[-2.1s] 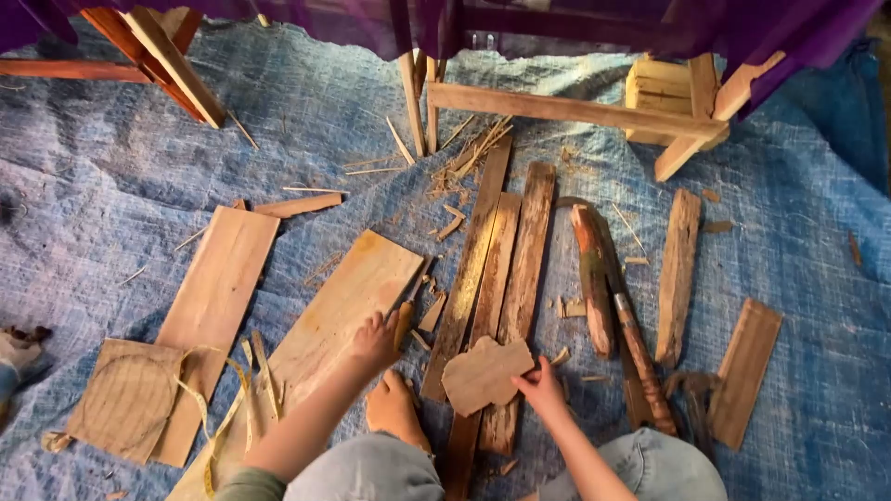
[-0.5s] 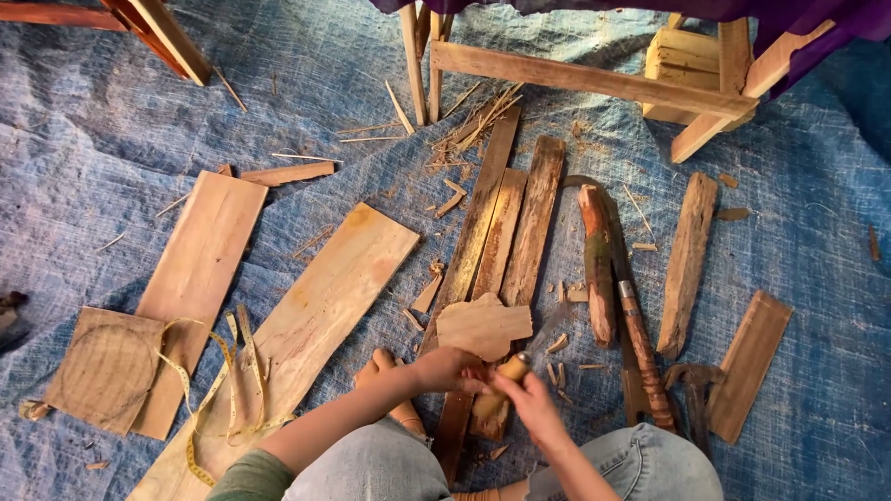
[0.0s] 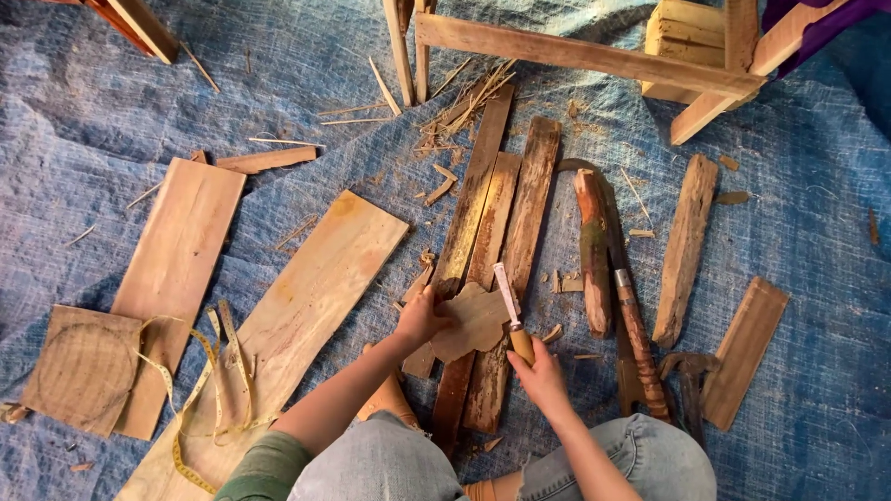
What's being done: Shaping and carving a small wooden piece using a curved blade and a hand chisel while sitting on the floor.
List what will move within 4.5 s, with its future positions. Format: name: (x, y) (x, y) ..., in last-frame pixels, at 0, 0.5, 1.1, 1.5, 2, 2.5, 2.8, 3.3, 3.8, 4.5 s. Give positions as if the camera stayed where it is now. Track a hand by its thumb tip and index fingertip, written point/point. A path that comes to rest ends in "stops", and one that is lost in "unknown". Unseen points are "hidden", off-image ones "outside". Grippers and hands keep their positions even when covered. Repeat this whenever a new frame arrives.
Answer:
flower-shaped wooden cutout: (471, 321) (452, 276) (471, 291) (459, 298) (457, 293) (456, 300) (456, 301) (444, 301) (448, 300) (452, 301)
wooden-handled chisel: (515, 323) (538, 323) (531, 288) stops
left hand: (454, 325)/(439, 303) (444, 290)/(441, 285) (465, 314)/(432, 262) (455, 301)/(452, 293) (457, 298)/(445, 286) (457, 301)/(445, 293) (458, 303)/(441, 289) (446, 305)/(429, 303) (454, 311)/(434, 300) (459, 314)/(440, 296)
right hand: (510, 355)/(522, 340) (532, 341)/(552, 324) (481, 314)/(485, 330) (500, 310)/(489, 335) (501, 309)/(496, 313) (494, 314)/(495, 316) (496, 312)/(499, 319) (518, 310)/(515, 314) (489, 310)/(488, 309) (496, 312)/(491, 316)

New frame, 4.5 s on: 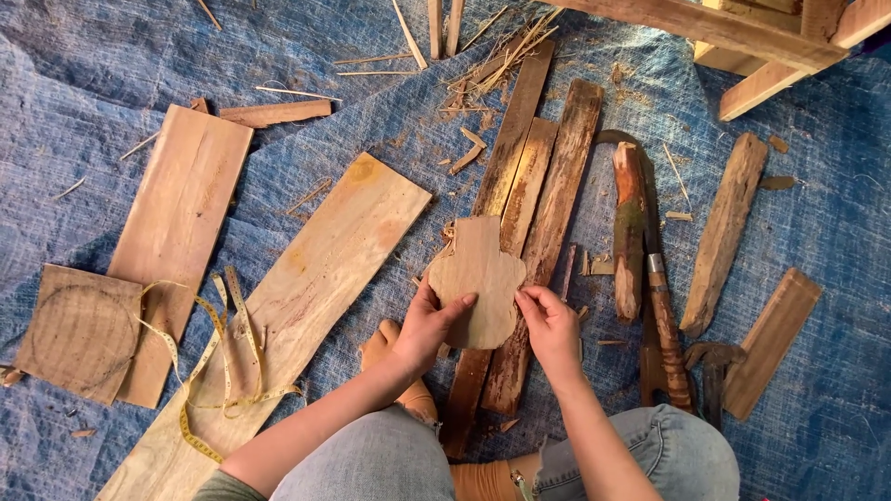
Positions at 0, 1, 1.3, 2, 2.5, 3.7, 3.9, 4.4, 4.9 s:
flower-shaped wooden cutout: (476, 283) (481, 288) (502, 290) (517, 327) (531, 347) (473, 264) (481, 272) (477, 282) (480, 290)
long-handled curved blade (billhook): (656, 266) (656, 266) (656, 266) (656, 266) (656, 266) (668, 256) (751, 236) (592, 323) (599, 330)
left hand: (484, 298)/(463, 276) (486, 302)/(467, 287) (471, 294)/(479, 296) (493, 324)/(481, 343) (505, 343)/(488, 360) (450, 289)/(436, 248) (455, 291)/(455, 263) (444, 287)/(448, 269) (446, 295)/(447, 270)
right hand: (521, 296)/(514, 299) (564, 287)/(554, 302) (537, 301)/(528, 295) (549, 313)/(534, 301) (564, 337)/(552, 323) (661, 298)/(680, 289) (736, 288)/(758, 281) (589, 354)/(575, 337) (583, 345)/(572, 323)

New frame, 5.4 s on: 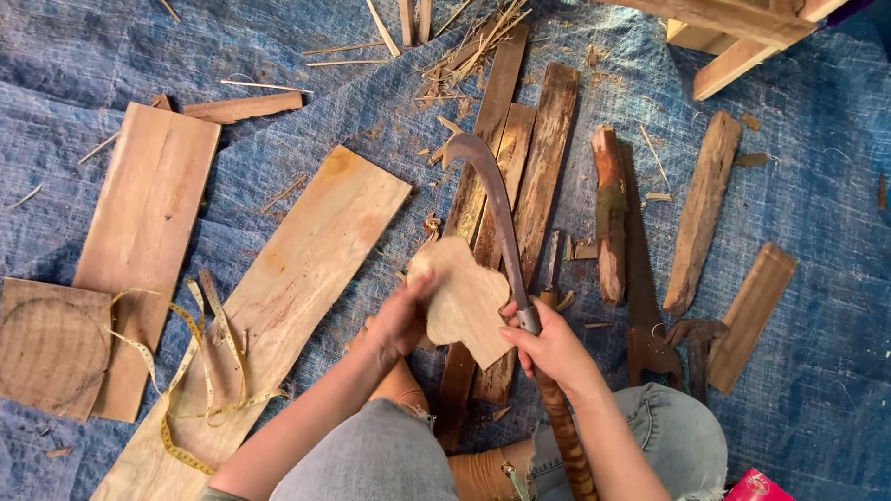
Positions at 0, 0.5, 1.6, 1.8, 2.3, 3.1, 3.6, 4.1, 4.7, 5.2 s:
flower-shaped wooden cutout: (464, 299) (450, 280) (446, 328) (439, 309) (445, 278) (449, 275) stops
long-handled curved blade (billhook): (528, 315) (553, 326) (481, 335) (495, 330) (483, 337) (487, 332) (491, 329) (488, 328) (491, 329) (498, 323)
left hand: (433, 270)/(438, 267) (433, 275)/(436, 262) (455, 353)/(454, 308) (429, 320)/(428, 319) (421, 296)/(424, 277) (427, 292)/(424, 281) (424, 291)/(423, 282) (418, 285)/(422, 281) (416, 283)/(421, 277) (422, 282)/(429, 274)
right hand: (502, 332)/(505, 313) (540, 342)/(536, 338) (476, 343)/(471, 359) (495, 340)/(483, 336) (489, 353)/(483, 342) (491, 343)/(482, 344) (490, 344)/(482, 341) (490, 341)/(484, 336) (492, 340)/(482, 338) (502, 338)/(488, 336)

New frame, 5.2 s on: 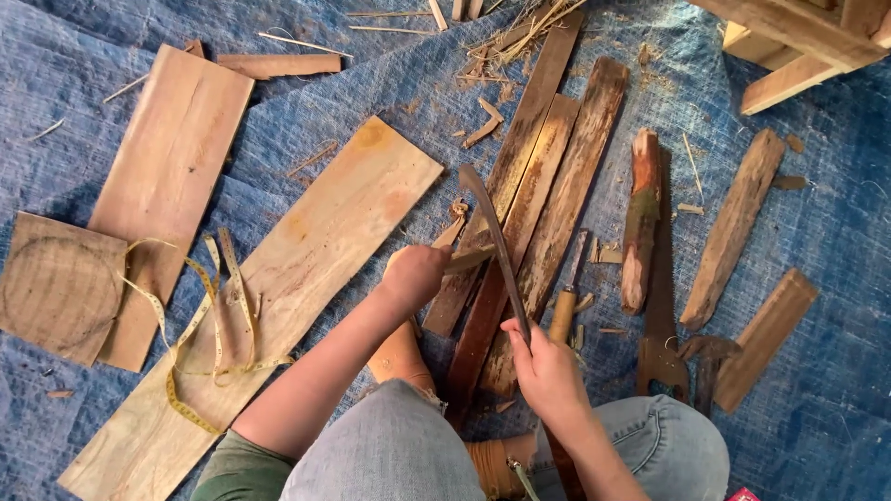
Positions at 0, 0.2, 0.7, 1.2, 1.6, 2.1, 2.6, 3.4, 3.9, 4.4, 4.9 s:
flower-shaped wooden cutout: (464, 259) (465, 265) (465, 262) (469, 262) (489, 260) (497, 269) (452, 260) (470, 252) (469, 256) stops
long-handled curved blade (billhook): (522, 323) (509, 325) (521, 324) (504, 316) (551, 309) (563, 288) (548, 313) (514, 322) (515, 317) (521, 315) (531, 314)
left hand: (435, 269)/(443, 261) (437, 274)/(444, 265) (436, 268)/(443, 265) (436, 268)/(445, 264) (457, 282)/(484, 257) (493, 316)/(467, 226) (440, 273)/(435, 257) (448, 274)/(441, 260) (454, 279)/(446, 271) stops
right hand: (518, 336)/(503, 332) (505, 335)/(494, 332) (514, 336)/(499, 329) (501, 326)/(493, 325) (527, 306)/(527, 297) (530, 266)/(541, 273) (537, 288)/(517, 284) (510, 326)/(500, 329) (510, 318)/(499, 324) (513, 316)/(498, 322) (520, 315)/(508, 322)

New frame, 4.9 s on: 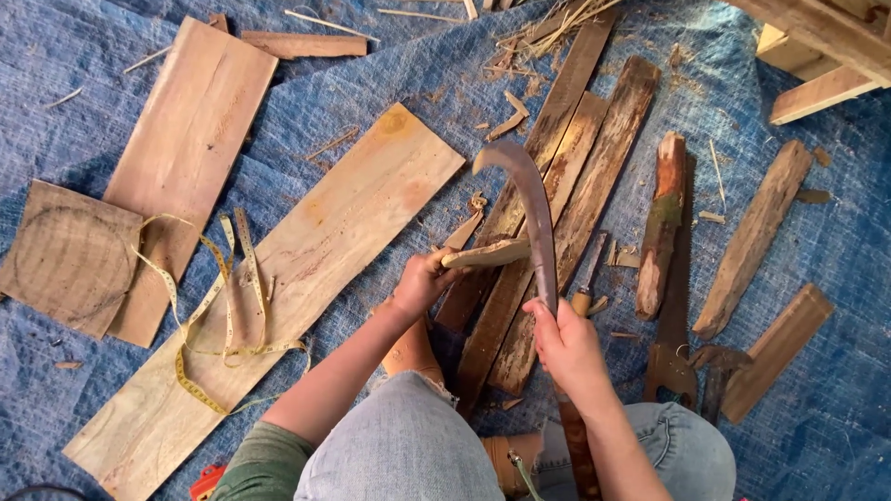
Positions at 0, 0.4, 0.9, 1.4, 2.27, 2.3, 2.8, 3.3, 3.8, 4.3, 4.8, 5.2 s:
flower-shaped wooden cutout: (487, 253) (482, 234) (469, 238) (476, 249) (486, 263) (486, 267) (504, 260) (477, 244) (493, 265) (488, 264) (478, 258) (456, 281)
long-handled curved blade (billhook): (550, 309) (547, 311) (573, 311) (589, 319) (569, 323) (573, 321) (582, 313) (578, 301) (500, 337) (502, 340) (511, 337) (609, 325)
left hand: (468, 272)/(465, 262) (464, 259)/(457, 251) (454, 255)/(444, 251) (453, 264)/(443, 258) (457, 270)/(451, 260) (458, 271)/(452, 261) (443, 225)/(470, 235) (470, 278)/(465, 270) (460, 286)/(465, 279) (454, 288)/(464, 282) (446, 286)/(460, 267) (428, 286)/(438, 273)
right hand: (539, 309)/(525, 316) (537, 307)/(520, 313) (564, 303)/(546, 305) (578, 314)/(564, 309) (556, 316)/(557, 303) (558, 313)/(565, 299) (557, 299)/(566, 315) (579, 293)/(560, 290) (487, 354)/(486, 313) (490, 353)/(490, 318) (500, 352)/(502, 316) (594, 326)/(592, 300)

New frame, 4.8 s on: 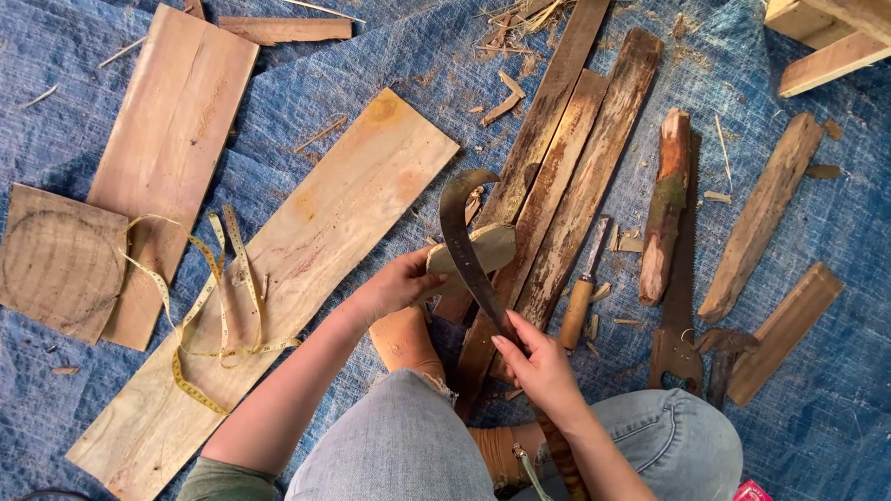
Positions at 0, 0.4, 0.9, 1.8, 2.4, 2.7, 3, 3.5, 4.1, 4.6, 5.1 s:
flower-shaped wooden cutout: (473, 250) (451, 274) (458, 271) (482, 284) (484, 284) (483, 287) (472, 294) (463, 317) (455, 252) (456, 248) (447, 250)
long-handled curved blade (billhook): (508, 331) (609, 317) (569, 316) (574, 318) (563, 316) (555, 317) (538, 322) (529, 328) (599, 350) (675, 356) (752, 301)
left hand: (441, 280)/(456, 260) (422, 281)/(433, 266) (431, 277)/(439, 261) (448, 302)/(450, 291) (462, 306)/(462, 293) (463, 304)/(461, 298) (452, 298)/(457, 275) (477, 318)/(472, 309) (442, 263)/(454, 247) (442, 261)/(449, 250) (444, 260)/(446, 251)
right hand: (497, 347)/(499, 310) (593, 318)/(591, 291) (555, 316)/(543, 295) (563, 305)/(549, 274) (552, 311)/(542, 277) (543, 316)/(542, 277) (523, 321)/(523, 281) (508, 324)/(515, 284) (590, 354)/(602, 313) (664, 356)/(669, 331) (707, 377)/(703, 365)

